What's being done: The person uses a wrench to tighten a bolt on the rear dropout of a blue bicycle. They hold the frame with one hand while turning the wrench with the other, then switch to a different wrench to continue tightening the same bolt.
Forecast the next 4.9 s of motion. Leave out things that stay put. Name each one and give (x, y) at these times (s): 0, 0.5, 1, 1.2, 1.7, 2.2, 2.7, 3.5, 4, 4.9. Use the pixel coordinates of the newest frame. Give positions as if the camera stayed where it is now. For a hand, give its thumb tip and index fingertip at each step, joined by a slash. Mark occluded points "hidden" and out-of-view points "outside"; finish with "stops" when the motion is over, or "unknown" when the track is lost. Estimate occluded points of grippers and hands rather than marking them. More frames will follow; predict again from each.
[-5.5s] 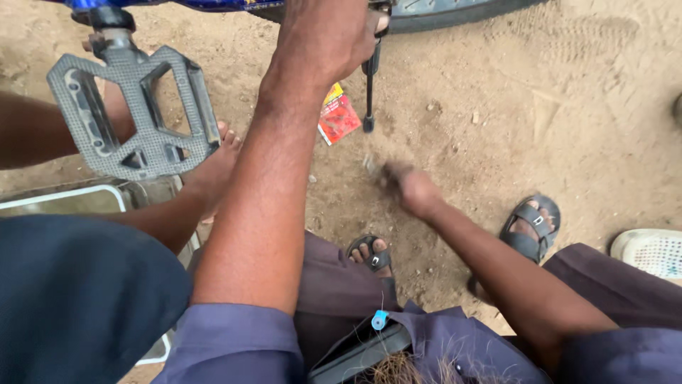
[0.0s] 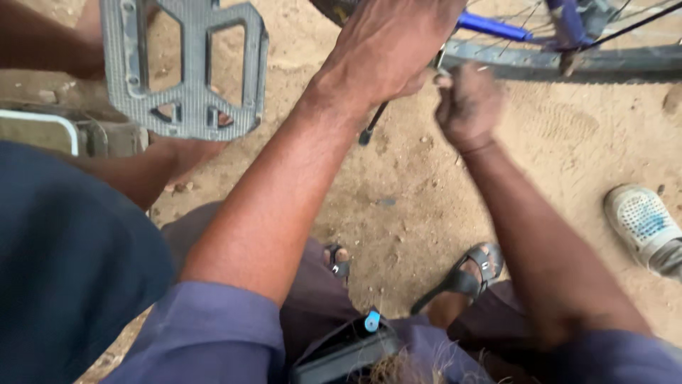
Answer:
silver offset ring wrench: (445, 77) (503, 88) (495, 90) (481, 92) (478, 104) (495, 87) (433, 82) (503, 77) (471, 91) (493, 85)
right hand: (436, 67)/(447, 72) (506, 125)/(518, 116) (502, 101)/(528, 118) (478, 98)/(494, 108) (476, 119)/(491, 120) (491, 90)/(520, 102) (443, 81)/(448, 93) (526, 84)/(549, 111) (464, 87)/(473, 102) (494, 105)/(526, 125)

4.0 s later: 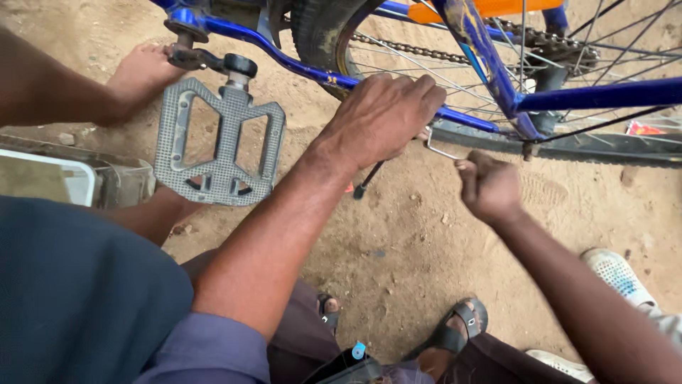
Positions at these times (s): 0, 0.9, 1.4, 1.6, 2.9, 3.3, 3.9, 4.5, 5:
silver offset ring wrench: (455, 158) (473, 154) (420, 223) stops
left hand: (405, 105)/(424, 93) (401, 126)/(426, 90) (406, 118)/(434, 96) (407, 120)/(438, 98) (430, 130)/(428, 96) (430, 126)/(425, 92) (434, 125)/(427, 90) (448, 113)/(446, 78) (464, 114)/(457, 74)
right hand: (448, 161)/(456, 173) (473, 178)/(501, 196) (414, 141)/(417, 134) (424, 131)/(421, 120) (400, 126)/(392, 117) (425, 123)/(420, 111) (414, 121)/(411, 117) (452, 123)/(442, 103) (437, 121)/(431, 95)

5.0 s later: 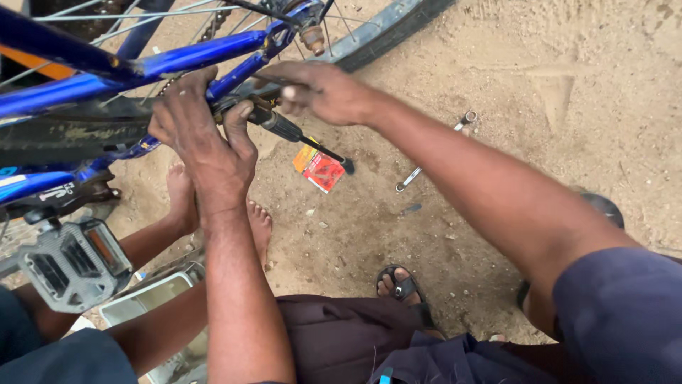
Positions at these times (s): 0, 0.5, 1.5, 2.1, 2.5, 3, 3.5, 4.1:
straight steel spanner: (272, 81) hidden hidden (346, 59) (345, 62) (343, 67) (342, 71) hidden
left hand: (247, 97)/(211, 69) (247, 100)/(210, 75) (245, 102)/(213, 81) (246, 99)/(212, 79) (245, 102)/(211, 77) (243, 101)/(211, 75) (247, 99)/(213, 79) (248, 100)/(215, 83)
right hand: (282, 95)/(260, 76) (261, 106)/(242, 91) (286, 75)/(270, 74) (309, 84)/(298, 73) (258, 107)/(234, 91) (274, 99)/(259, 95) (303, 80)/(289, 66) (256, 92)/(239, 84)

